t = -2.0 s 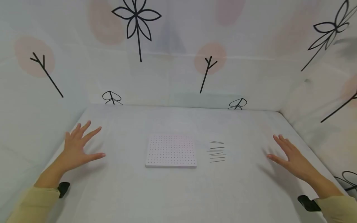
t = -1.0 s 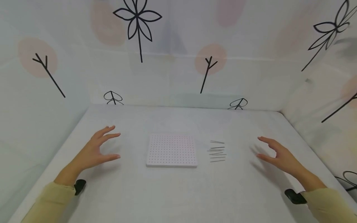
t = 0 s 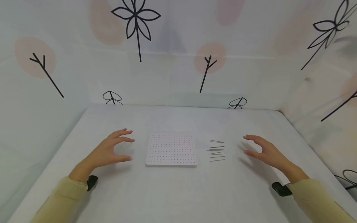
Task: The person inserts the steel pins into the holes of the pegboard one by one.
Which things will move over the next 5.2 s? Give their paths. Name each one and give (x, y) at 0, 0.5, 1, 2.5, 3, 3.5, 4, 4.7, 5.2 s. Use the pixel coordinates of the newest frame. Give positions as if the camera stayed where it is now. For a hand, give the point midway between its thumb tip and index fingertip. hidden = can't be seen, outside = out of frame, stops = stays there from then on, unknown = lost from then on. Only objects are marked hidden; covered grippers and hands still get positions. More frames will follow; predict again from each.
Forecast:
left hand: (137, 151) (144, 156) (148, 161) (154, 165) stops
right hand: (250, 146) (244, 144) (239, 144) (224, 140) (221, 141) (219, 141) (218, 142) (221, 139) (222, 137)

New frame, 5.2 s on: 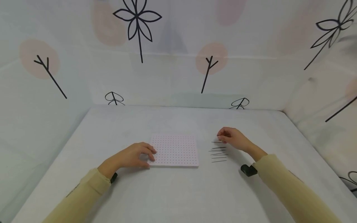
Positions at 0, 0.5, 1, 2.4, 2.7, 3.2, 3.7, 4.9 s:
thin steel pin: (218, 136) (216, 138) (210, 141) (193, 145) (190, 147) (187, 147) (185, 147) (179, 149)
right hand: (224, 138) (221, 138) (215, 140) (199, 144) (196, 146) (194, 147) (192, 147) (185, 149)

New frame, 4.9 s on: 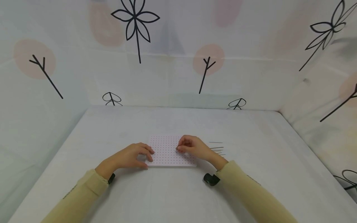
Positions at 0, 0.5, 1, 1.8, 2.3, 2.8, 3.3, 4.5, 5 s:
right hand: (183, 149) (182, 149) (187, 148) (197, 148) (204, 147) (211, 146) (215, 145) (219, 144) (218, 144)

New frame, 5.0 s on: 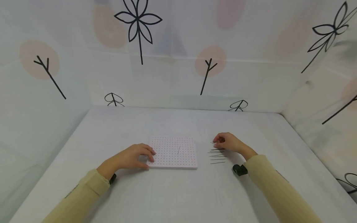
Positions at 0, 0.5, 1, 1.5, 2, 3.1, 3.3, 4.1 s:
thin steel pin: (216, 144) (215, 144) (215, 143) (212, 142) (207, 142) (193, 145) (190, 146) (182, 148)
right hand: (220, 145) (220, 146) (221, 144) (217, 144) (213, 143) (199, 144) (196, 144) (189, 147)

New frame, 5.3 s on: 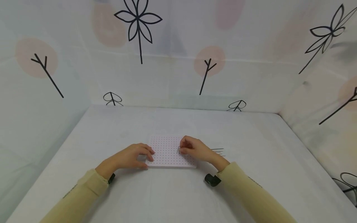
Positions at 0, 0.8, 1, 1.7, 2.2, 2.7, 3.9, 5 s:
right hand: (186, 150) (195, 149) (197, 149) (208, 150) (215, 151) (220, 151) (218, 151) (217, 149)

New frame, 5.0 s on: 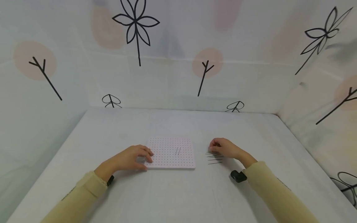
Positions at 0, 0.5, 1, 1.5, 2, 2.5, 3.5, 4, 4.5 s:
thin steel pin: (211, 149) (209, 146) (204, 150) (197, 151) (191, 152) (185, 153) (180, 154) stops
right hand: (215, 149) (213, 147) (208, 148) (203, 149) (197, 151) (191, 152) (185, 153) (185, 153) (183, 155)

